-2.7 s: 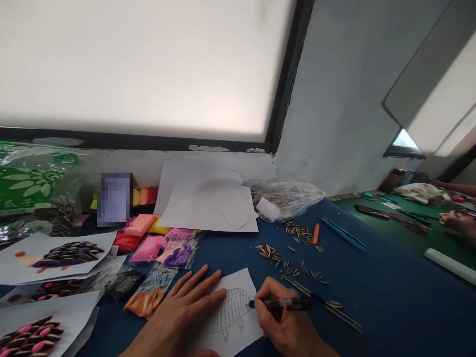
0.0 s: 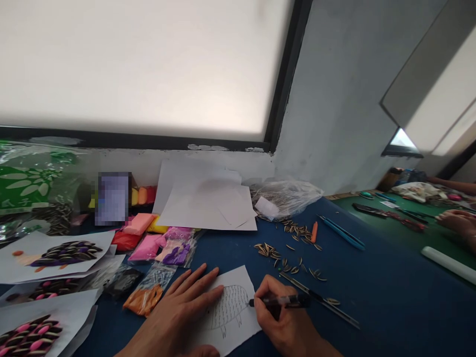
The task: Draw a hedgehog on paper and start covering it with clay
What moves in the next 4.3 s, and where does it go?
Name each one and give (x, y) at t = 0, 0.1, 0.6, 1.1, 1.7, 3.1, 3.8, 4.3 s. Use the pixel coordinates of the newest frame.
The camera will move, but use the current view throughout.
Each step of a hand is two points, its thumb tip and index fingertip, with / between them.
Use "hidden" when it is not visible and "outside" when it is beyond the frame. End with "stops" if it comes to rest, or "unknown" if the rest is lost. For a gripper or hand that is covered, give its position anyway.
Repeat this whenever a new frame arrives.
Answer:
left hand: (219, 355)/(228, 286) (218, 354)/(227, 285) (217, 355)/(228, 286) (217, 356)/(227, 285) (219, 353)/(227, 286) (196, 302)/(210, 284) (199, 284)/(200, 298) (197, 284)/(203, 294)
right hand: (257, 296)/(261, 308) (256, 297)/(261, 307) (255, 297)/(260, 308) (255, 298)/(260, 309) (255, 295)/(264, 307) (276, 279)/(254, 262) (281, 278)/(257, 262) (281, 278)/(257, 266)

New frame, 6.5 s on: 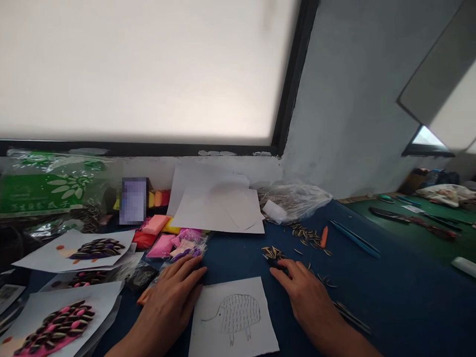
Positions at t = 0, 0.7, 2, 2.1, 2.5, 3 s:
bag of purple clay: (189, 253) (189, 253) (195, 259) (193, 259) (226, 271) (223, 292)
left hand: (197, 280)/(207, 269) (193, 287)/(210, 270) (187, 267)/(192, 257) (187, 266)/(192, 266) (214, 284)/(215, 287) (214, 281)/(215, 256)
right hand: (297, 280)/(270, 269) (280, 293)/(257, 277) (260, 290)/(243, 284) (260, 291)/(244, 287) (251, 277)/(244, 252) (237, 292)/(230, 310)

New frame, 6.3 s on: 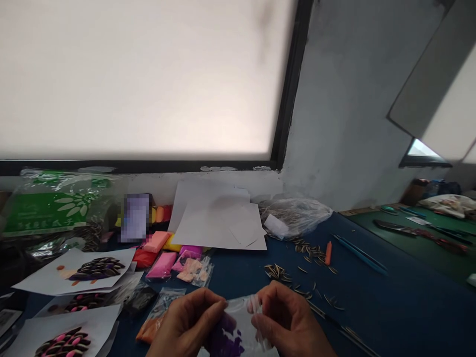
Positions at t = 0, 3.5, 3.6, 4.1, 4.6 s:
bag of purple clay: (234, 332) (244, 340) (251, 330) (229, 326) (239, 281)
left hand: (231, 300)/(227, 318) (232, 297)/(232, 316) (219, 290)/(219, 285) (230, 303)/(219, 320) (192, 279)/(198, 274)
right hand: (251, 313)/(266, 320) (245, 327)/(247, 340) (248, 309)/(247, 323) (245, 314)/(244, 329) (254, 287)/(253, 290)

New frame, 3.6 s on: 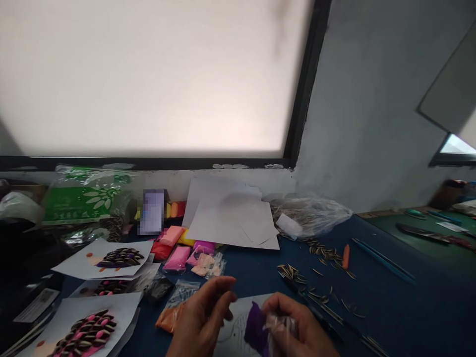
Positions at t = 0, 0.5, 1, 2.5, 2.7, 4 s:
bag of purple clay: (264, 329) (242, 323) (251, 279) hidden hidden (255, 265)
pink clay packet: (178, 259) (178, 259) (178, 259) (195, 263) (196, 261) (196, 258)
bag of peach clay: (207, 265) (207, 265) (207, 265) (217, 266) (225, 263) (227, 263)
left hand: (232, 286)/(231, 281) (243, 300)/(231, 316) (204, 274)/(210, 269) (190, 282)/(204, 264) (190, 284)/(202, 260) (182, 296)/(200, 267)
right hand: (261, 307)/(260, 321) (259, 313)/(258, 327) (266, 286)/(265, 288) (225, 275)/(218, 264) (235, 266)/(228, 265) (266, 310)/(249, 294)

